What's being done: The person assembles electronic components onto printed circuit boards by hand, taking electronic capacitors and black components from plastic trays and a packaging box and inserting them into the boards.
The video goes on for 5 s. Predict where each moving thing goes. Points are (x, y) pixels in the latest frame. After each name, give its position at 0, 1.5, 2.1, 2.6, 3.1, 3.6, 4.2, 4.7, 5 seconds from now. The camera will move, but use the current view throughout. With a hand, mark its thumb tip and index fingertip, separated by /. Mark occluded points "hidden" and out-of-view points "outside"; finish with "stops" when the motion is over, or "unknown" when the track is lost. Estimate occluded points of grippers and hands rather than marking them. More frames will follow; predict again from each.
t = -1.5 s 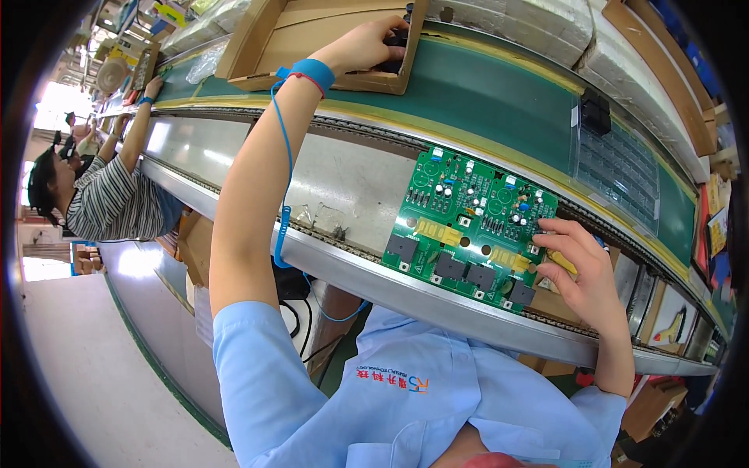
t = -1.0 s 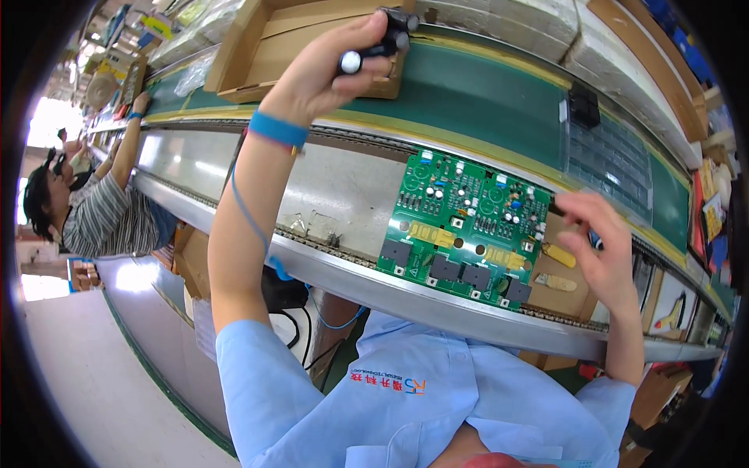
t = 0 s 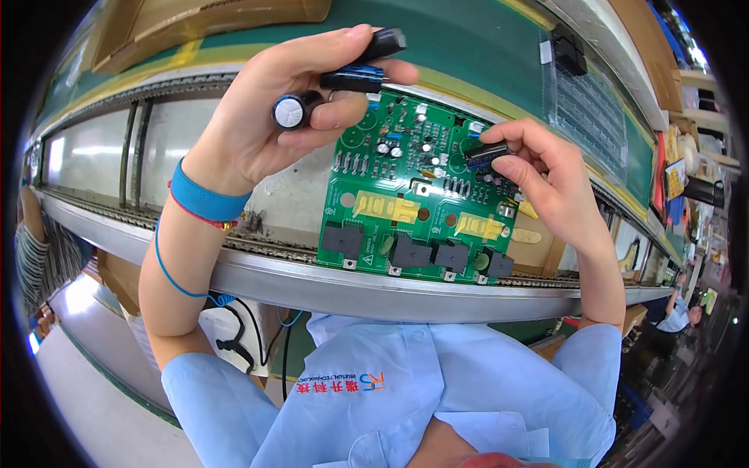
black cylindrical capacitor: (487, 153) (469, 165) stops
black cylindrical capacitor: (380, 44) (509, 130) (485, 142) (478, 145) (471, 146) stops
black cylindrical capacitor: (352, 80) hidden (383, 62) (409, 93) (431, 121) (435, 101) (382, 122) (353, 139) (364, 138)
black cylindrical capacitor: (295, 110) (339, 143) (325, 176) (328, 196) (330, 192) (318, 139) (314, 74) (341, 64) (341, 72)
left hand: (354, 21)/(402, 59) (393, 67)/(415, 80) (376, 57)/(389, 112) (402, 104)/(410, 115) (402, 106)/(417, 116) (342, 56)/(367, 84) (290, 46)/(322, 45) (319, 51)/(338, 49) (318, 46)/(347, 83)
right hand: (498, 165)/(490, 144) (523, 148)/(512, 114) (506, 162)/(498, 135) (503, 167)/(495, 135) (507, 176)/(487, 124) (430, 125)/(407, 86) (405, 119)/(375, 112) (389, 148)/(356, 133) (399, 94)/(366, 27)

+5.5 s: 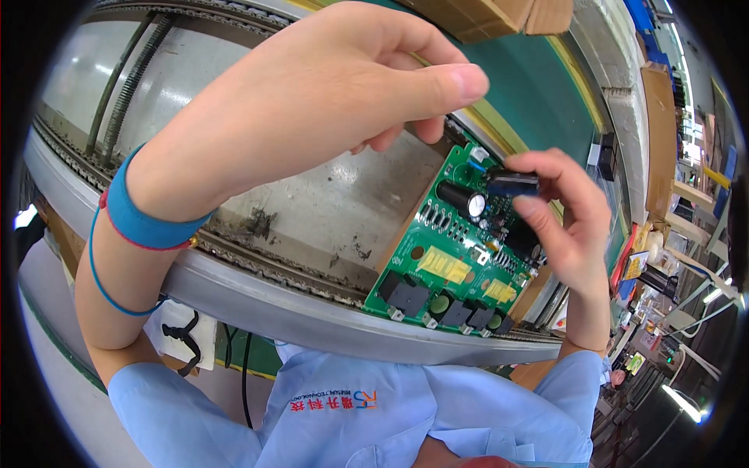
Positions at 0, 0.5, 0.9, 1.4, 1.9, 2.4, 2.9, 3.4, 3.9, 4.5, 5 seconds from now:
green circuit board: (459, 248) (459, 248) (459, 248) (488, 234) (522, 271) (569, 308) (584, 317) (587, 320) (595, 321) (601, 335) (601, 335)
black cylindrical capacitor: (523, 245) (525, 246) (526, 246) (527, 248) (549, 264) (583, 300) hidden hidden hidden hidden hidden
black cylindrical capacitor: hidden hidden hidden (544, 238) (562, 258) (591, 296) hidden hidden hidden hidden hidden
black cylindrical capacitor: (461, 198) (461, 198) (461, 198) (455, 192) (496, 217) (566, 279) hidden hidden hidden hidden hidden
black cylindrical capacitor: (511, 184) (508, 191) (478, 184) (477, 175) (515, 204) (574, 271) hidden hidden hidden hidden hidden
left hand: (491, 84)/(457, 92) (464, 95)/(445, 88) (449, 106)/(433, 94) (396, 34)/(393, 40) (336, 3)/(339, 13) (332, 4)/(333, 9) (357, 13)/(356, 16) (347, 15)/(347, 17) outside/(338, 6) (344, 24)/(347, 19) (516, 64)/(516, 60)
right hand: (518, 202)/(514, 165) (507, 198)/(503, 163) (505, 215)/(489, 161) (391, 310)/(368, 259) (436, 309)/(453, 274) (526, 308)/(532, 301) (562, 311)/(566, 307) (571, 312)/(574, 311) (581, 313)/(584, 313) (588, 169)/(606, 149) (590, 161)/(605, 149)

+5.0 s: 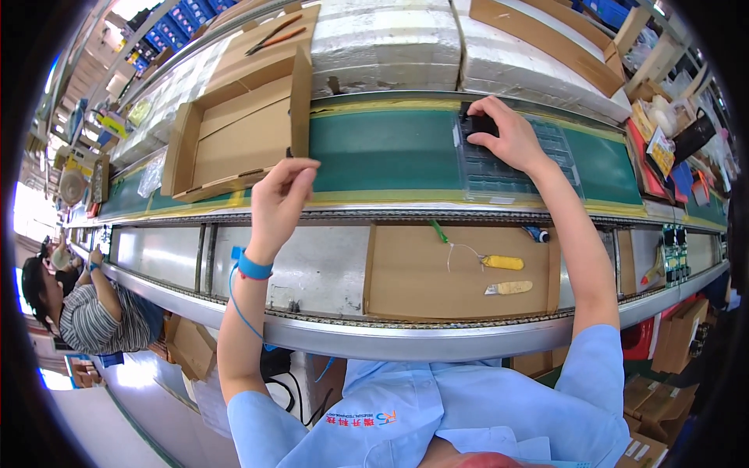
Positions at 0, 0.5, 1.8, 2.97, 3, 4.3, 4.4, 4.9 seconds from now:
black box relay: hidden hidden hidden (362, 160) (362, 160) (412, 166) (417, 170) (407, 163)
black box relay: hidden (542, 118) hidden (618, 153) (619, 155) (568, 203) stops
black box relay: hidden (557, 121) hidden (623, 167) (623, 169) hidden hidden hidden
left hand: (311, 172)/(316, 167) (470, 122)/(466, 98) (362, 162)/(372, 131) (348, 150)/(361, 132) (342, 142)/(358, 123) (407, 168)/(398, 163) (413, 178)/(408, 162) (371, 133)/(368, 122)
right hand: (473, 137)/(475, 115) (541, 129)/(549, 107) (591, 158)/(590, 145) (624, 150)/(616, 140) (623, 152)/(616, 142) (559, 206)/(562, 198) (559, 205)/(562, 198) (566, 208)/(567, 199)

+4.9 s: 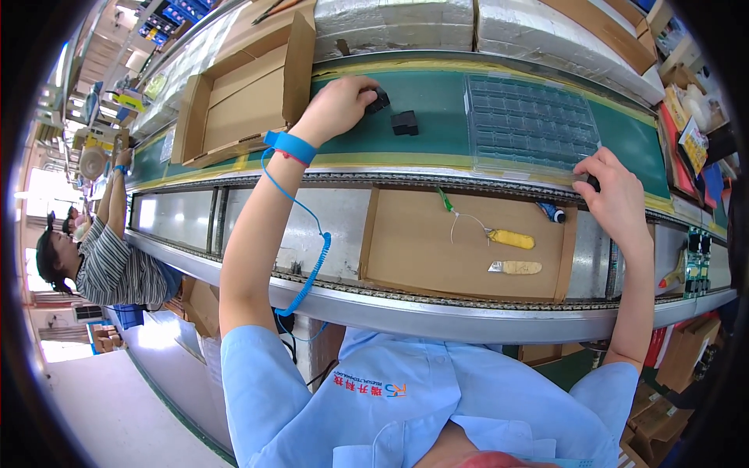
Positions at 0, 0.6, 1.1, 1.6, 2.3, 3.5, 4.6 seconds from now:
black box relay: (376, 99) hidden hidden (407, 101) stops
black box relay: (592, 181) (625, 183) (607, 193) (548, 130) (556, 136) (606, 111) (616, 115)
black box relay: hidden hidden hidden hidden (577, 150) (614, 127) (620, 136)
clear plastic tray: (532, 125) (532, 125) (401, 138) (174, 376) (230, 365) (212, 362) (212, 362)
left hand: (375, 92)/(373, 82) (437, 91)/(428, 72) (331, 115)/(318, 63) (188, 407)/(178, 413) (242, 393)/(235, 403) (226, 141)/(200, 123) (264, 151)/(250, 127)
right hand: (584, 185)/(586, 176) (617, 182)/(617, 171) (606, 183)/(606, 162) (532, 138)/(526, 129) (564, 124)/(549, 109) (612, 98)/(608, 86) (622, 107)/(615, 92)

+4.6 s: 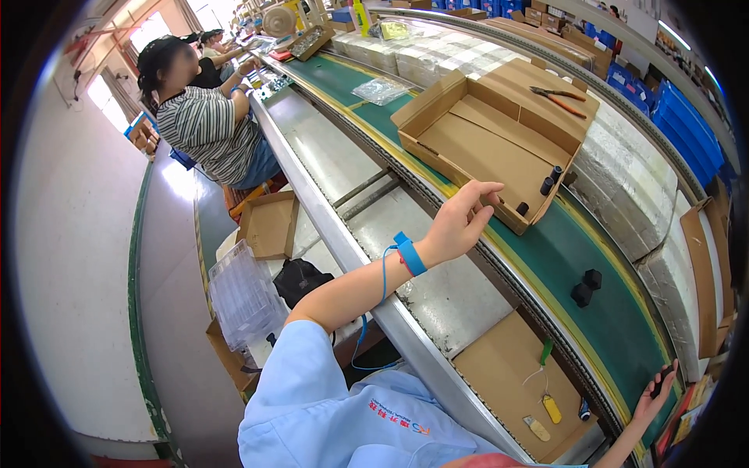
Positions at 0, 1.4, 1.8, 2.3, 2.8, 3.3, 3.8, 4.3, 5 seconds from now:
green circuit board: (272, 84) (272, 84) (348, 161) (388, 208) (475, 313) (515, 363) stops
clear zip bag: hidden (305, 170) (319, 167) (353, 225) (440, 346) (497, 403) (497, 403) (538, 351) (528, 364)
left hand: (487, 212)/(500, 187) (271, 154)/(269, 147) (301, 136)/(297, 139) (332, 170)/(331, 171) (417, 293)/(422, 258) (423, 377)/(482, 355) (452, 406)/(473, 405) (508, 348)/(541, 343) (500, 374)/(531, 368)

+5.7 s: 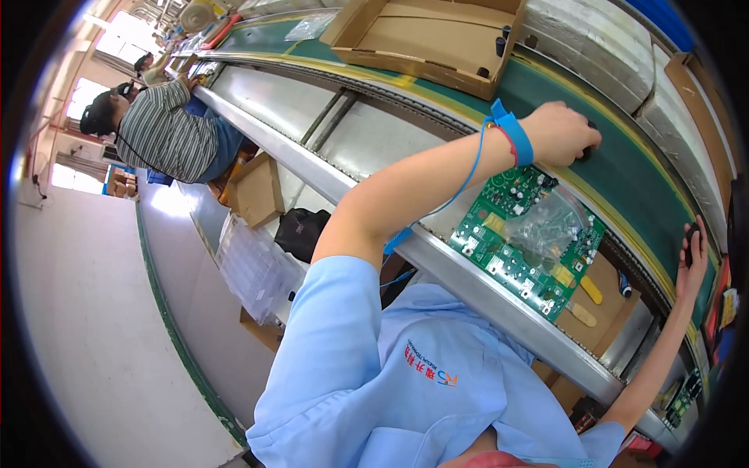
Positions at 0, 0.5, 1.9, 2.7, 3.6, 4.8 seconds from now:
black box relay: (582, 152) (538, 274) (530, 274) (530, 274) hidden hidden
black box relay: (586, 128) (586, 128) (586, 128) (469, 227) (473, 229) hidden
black box relay: (689, 235) (581, 293) (561, 299) (561, 299) hidden hidden
black box relay: (688, 256) (605, 314) (610, 271) (603, 273) (509, 265) hidden
left hand: (575, 154)/(587, 146) (517, 266)/(556, 249) (584, 124)/(594, 110) (448, 229)/(480, 214) (463, 186)/(489, 158) (419, 14)/(410, 13)
right hand: (696, 233)/(698, 218) (580, 313)/(587, 280) (607, 277)/(604, 250) (624, 278)/(606, 249) (527, 280)/(508, 250) (527, 211)/(558, 158)

